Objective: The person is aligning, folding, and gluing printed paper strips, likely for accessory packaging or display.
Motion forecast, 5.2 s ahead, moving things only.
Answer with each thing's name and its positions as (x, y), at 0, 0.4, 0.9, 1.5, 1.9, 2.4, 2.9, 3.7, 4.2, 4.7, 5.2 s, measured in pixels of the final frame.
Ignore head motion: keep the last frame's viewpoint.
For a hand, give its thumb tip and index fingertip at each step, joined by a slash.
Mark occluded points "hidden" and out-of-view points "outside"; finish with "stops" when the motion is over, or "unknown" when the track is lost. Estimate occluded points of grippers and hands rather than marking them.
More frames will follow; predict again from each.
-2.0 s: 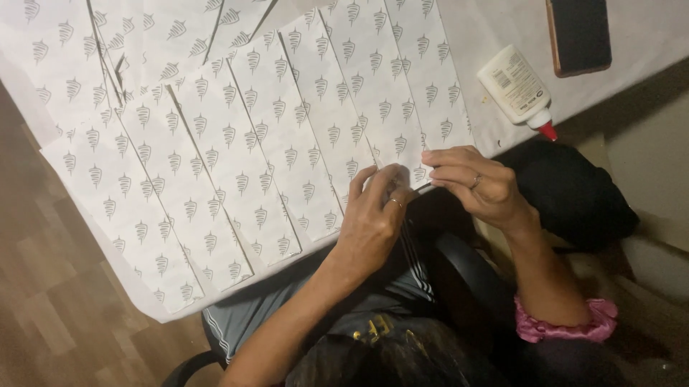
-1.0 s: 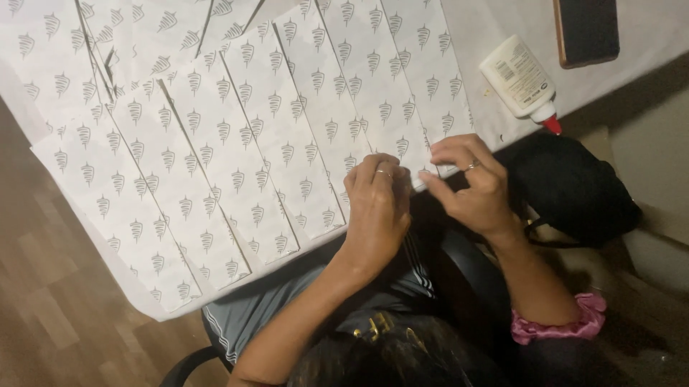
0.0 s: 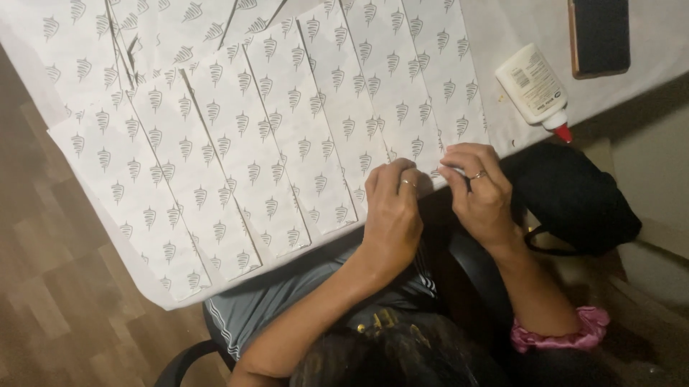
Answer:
batch of leaf-printed paper strips: (282, 138) (282, 134) (279, 139) (280, 139) (279, 141) (294, 140) (296, 139) (290, 134) (296, 134) stops
left hand: (414, 188)/(422, 182) (376, 210)/(378, 204) (375, 209)/(372, 207) (376, 209)/(372, 208) (372, 205)/(369, 209) (367, 209)/(372, 206) (377, 203)/(375, 201) (328, 227)/(324, 224) (329, 231)/(327, 229) (327, 223)/(324, 229) (321, 226)/(324, 227)
right hand: (438, 167)/(443, 162) (396, 202)/(395, 189) (393, 199)/(392, 193) (395, 199)/(396, 199) (392, 194)/(400, 195) (387, 193)/(393, 185) (389, 191)/(391, 184) (342, 223)/(339, 212) (352, 220)/(350, 222) (348, 214)/(355, 216) (341, 212)/(340, 209)

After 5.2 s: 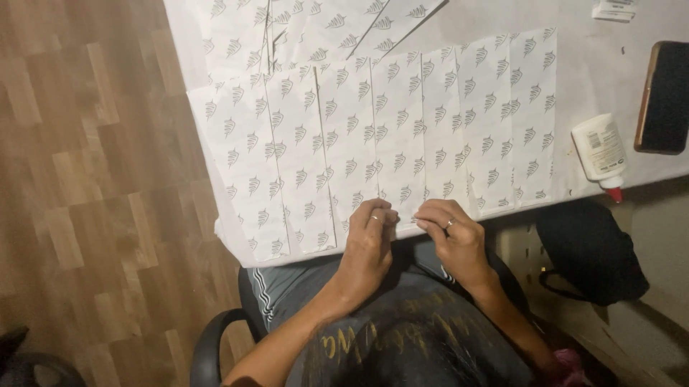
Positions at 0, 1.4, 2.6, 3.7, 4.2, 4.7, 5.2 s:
batch of leaf-printed paper strips: (393, 142) (392, 146) (388, 146) (385, 150) stops
left hand: (390, 227)/(393, 227) (348, 243)/(349, 241) (350, 242)/(348, 237) (327, 257)/(324, 252) (305, 257)/(302, 255) (303, 257)/(301, 256) (306, 250)/(300, 254)
right hand: (415, 219)/(415, 216) (373, 240)/(371, 235) (361, 237)/(367, 228) (360, 239)/(355, 237) (322, 250)/(319, 248) (326, 248)/(328, 249) (321, 246)/(326, 247)

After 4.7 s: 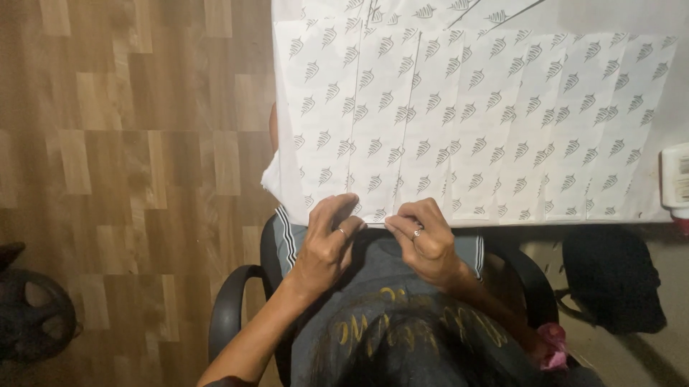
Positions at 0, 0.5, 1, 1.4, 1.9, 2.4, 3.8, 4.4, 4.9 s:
left hand: (360, 223)/(357, 221) (364, 216)/(357, 219) (366, 213)/(361, 210) (359, 214)/(361, 212) (310, 227)/(314, 214) (310, 222)/(314, 216) (308, 229)/(309, 223) (313, 215)/(303, 221) (307, 212)/(300, 209)
right hand: (387, 219)/(388, 220) (382, 215)/(389, 217) (386, 211)/(383, 213) (381, 213)/(383, 211) (333, 222)/(333, 215) (336, 222)/(337, 215) (334, 220)/(337, 221) (330, 218)/(334, 212) (333, 214)/(329, 209)

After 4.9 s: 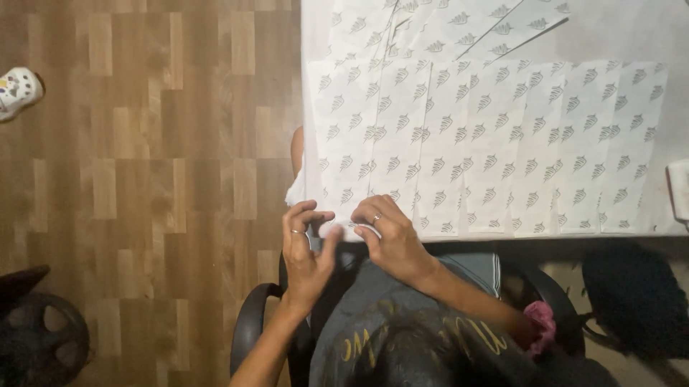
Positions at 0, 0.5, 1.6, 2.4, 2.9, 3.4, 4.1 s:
left hand: (331, 223)/(325, 220) (331, 228)/(318, 220) (325, 232)/(324, 224) (354, 239)/(358, 225) (342, 239)/(344, 242) (330, 243)/(331, 236) (329, 203)/(328, 191)
right hand: (354, 226)/(351, 221) (348, 230)/(352, 223) (372, 227)/(363, 225) (356, 246)/(355, 232) (391, 236)/(380, 235) (404, 232)/(412, 238) (585, 174)/(610, 153)

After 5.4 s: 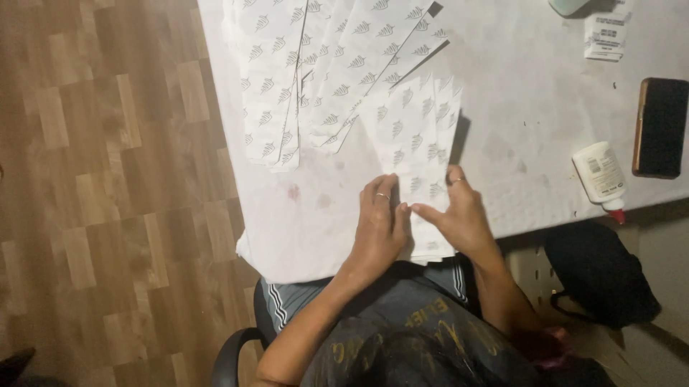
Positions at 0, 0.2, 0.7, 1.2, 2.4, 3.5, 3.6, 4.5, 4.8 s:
batch of leaf-printed paper strips: (420, 167) (444, 151) (406, 177) (404, 182) (404, 208) (411, 204) stops
left hand: (403, 206)/(389, 177) (388, 179)/(370, 158) (367, 179)/(347, 145) (364, 187)/(338, 147) (365, 214)/(345, 183) (367, 206)/(355, 184) stops
right hand: (412, 209)/(436, 174) (454, 206)/(469, 183) (476, 190)/(472, 179) (505, 189)/(502, 180) (490, 207)/(492, 187) (500, 189)/(498, 187) (501, 187)/(499, 187) (501, 187)/(506, 183) (505, 180)/(504, 180)

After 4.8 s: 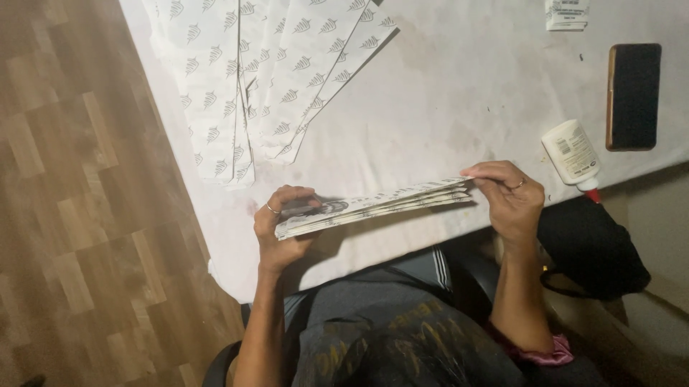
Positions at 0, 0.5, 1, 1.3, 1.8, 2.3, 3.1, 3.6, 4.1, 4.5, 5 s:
batch of leaf-printed paper strips: (377, 204) (376, 204) (376, 205) (378, 206) (370, 215) (329, 297) (448, 284) hidden hidden hidden hidden
fanned bunch of leaf-printed paper strips: (309, 65) (309, 65) (309, 65) (309, 65) (309, 65) (309, 65) (309, 65) (309, 65) (316, 53) (338, 79) (347, 99)
left hand: (329, 216)/(311, 194) (325, 213)/(308, 194) (327, 215)/(311, 195) (331, 215)/(317, 197) (316, 227)/(280, 178) (455, 285)/(448, 307) (465, 260)/(439, 263) (298, 103)/(262, 106) (306, 122)/(265, 96) (319, 130)/(301, 150) (343, 150)/(321, 147)
right hand: (470, 174)/(468, 174) (473, 198)/(475, 180) (471, 186)/(473, 185) (472, 200)/(486, 152) (459, 214)/(476, 202) (474, 263)/(487, 284) (466, 258)/(475, 253) unknown

